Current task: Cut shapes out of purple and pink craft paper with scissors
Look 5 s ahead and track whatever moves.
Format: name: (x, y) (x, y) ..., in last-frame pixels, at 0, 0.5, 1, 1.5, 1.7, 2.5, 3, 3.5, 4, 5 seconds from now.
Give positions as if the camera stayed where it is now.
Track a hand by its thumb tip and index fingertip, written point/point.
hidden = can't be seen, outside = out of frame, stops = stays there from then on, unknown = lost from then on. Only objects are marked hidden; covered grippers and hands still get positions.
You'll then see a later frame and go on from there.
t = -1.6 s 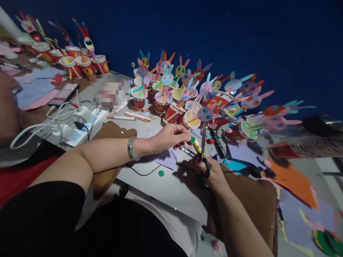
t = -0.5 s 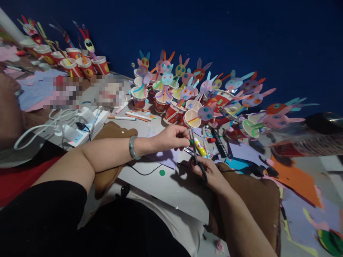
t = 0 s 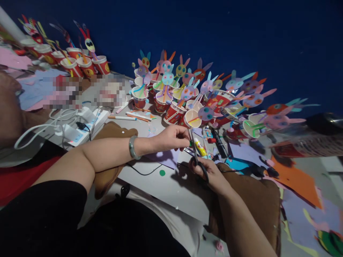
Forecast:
black-handled scissors: (196, 156) (196, 156) (195, 156) (219, 149) (221, 148) (218, 149) (217, 152) (217, 151) (217, 153) (209, 154)
small green paper circle: (191, 141) (191, 142) (190, 142) (192, 140) (192, 140) hidden hidden (145, 165) stops
left hand: (191, 144)/(186, 143) (190, 144)/(186, 143) (190, 143)/(187, 143) (190, 137)/(186, 141) (191, 138)/(187, 141) (150, 162)/(152, 165) (146, 162)/(151, 164) (163, 165)/(164, 168) (160, 170)/(163, 174) (191, 163)/(185, 157)
right hand: (193, 166)/(196, 172) (193, 167)/(197, 172) (192, 165)/(198, 171) (211, 156)/(207, 166) (212, 155)/(207, 164) (204, 154)/(205, 164) (205, 154)/(206, 162) (205, 154)/(205, 161) (204, 155)/(205, 163) (194, 158)/(196, 160)

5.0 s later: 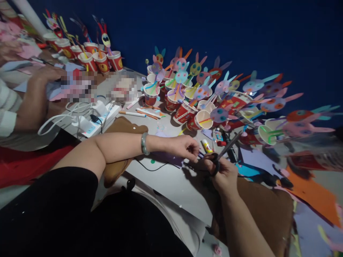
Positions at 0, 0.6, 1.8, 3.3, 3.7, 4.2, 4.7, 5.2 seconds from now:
black-handled scissors: (219, 156) (222, 157) (208, 156) stops
left hand: (199, 164)/(194, 158) (205, 162)/(198, 156) (210, 140)/(199, 139) (208, 143)/(200, 143) (208, 144)/(200, 143) (207, 143)/(199, 143) stops
right hand: (202, 159)/(204, 161) (199, 160)/(205, 161) (200, 164)/(198, 166) (202, 164)/(198, 168) (203, 165)/(199, 169) stops

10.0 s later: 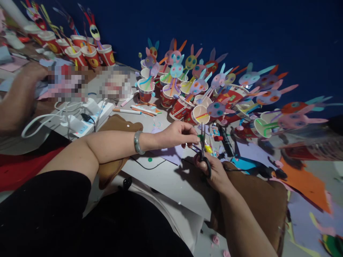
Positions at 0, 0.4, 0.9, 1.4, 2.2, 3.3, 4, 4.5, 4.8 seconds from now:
left hand: (204, 141)/(195, 141) (204, 140)/(195, 140) (203, 139)/(195, 139) (201, 141)/(195, 140) (200, 137)/(195, 137) (198, 136)/(193, 137) (202, 143)/(195, 143) stops

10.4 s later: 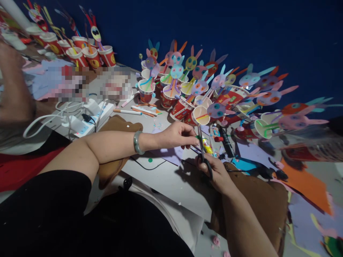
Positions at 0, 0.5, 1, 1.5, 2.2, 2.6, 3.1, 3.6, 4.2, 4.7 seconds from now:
left hand: (203, 143)/(195, 142) (200, 140)/(194, 141) (200, 139)/(194, 140) (202, 143)/(194, 142) (199, 138)/(194, 140) (204, 137)/(194, 139) (203, 142)/(194, 141) (203, 141)/(195, 140) (203, 134)/(194, 139) (201, 142)/(194, 141)

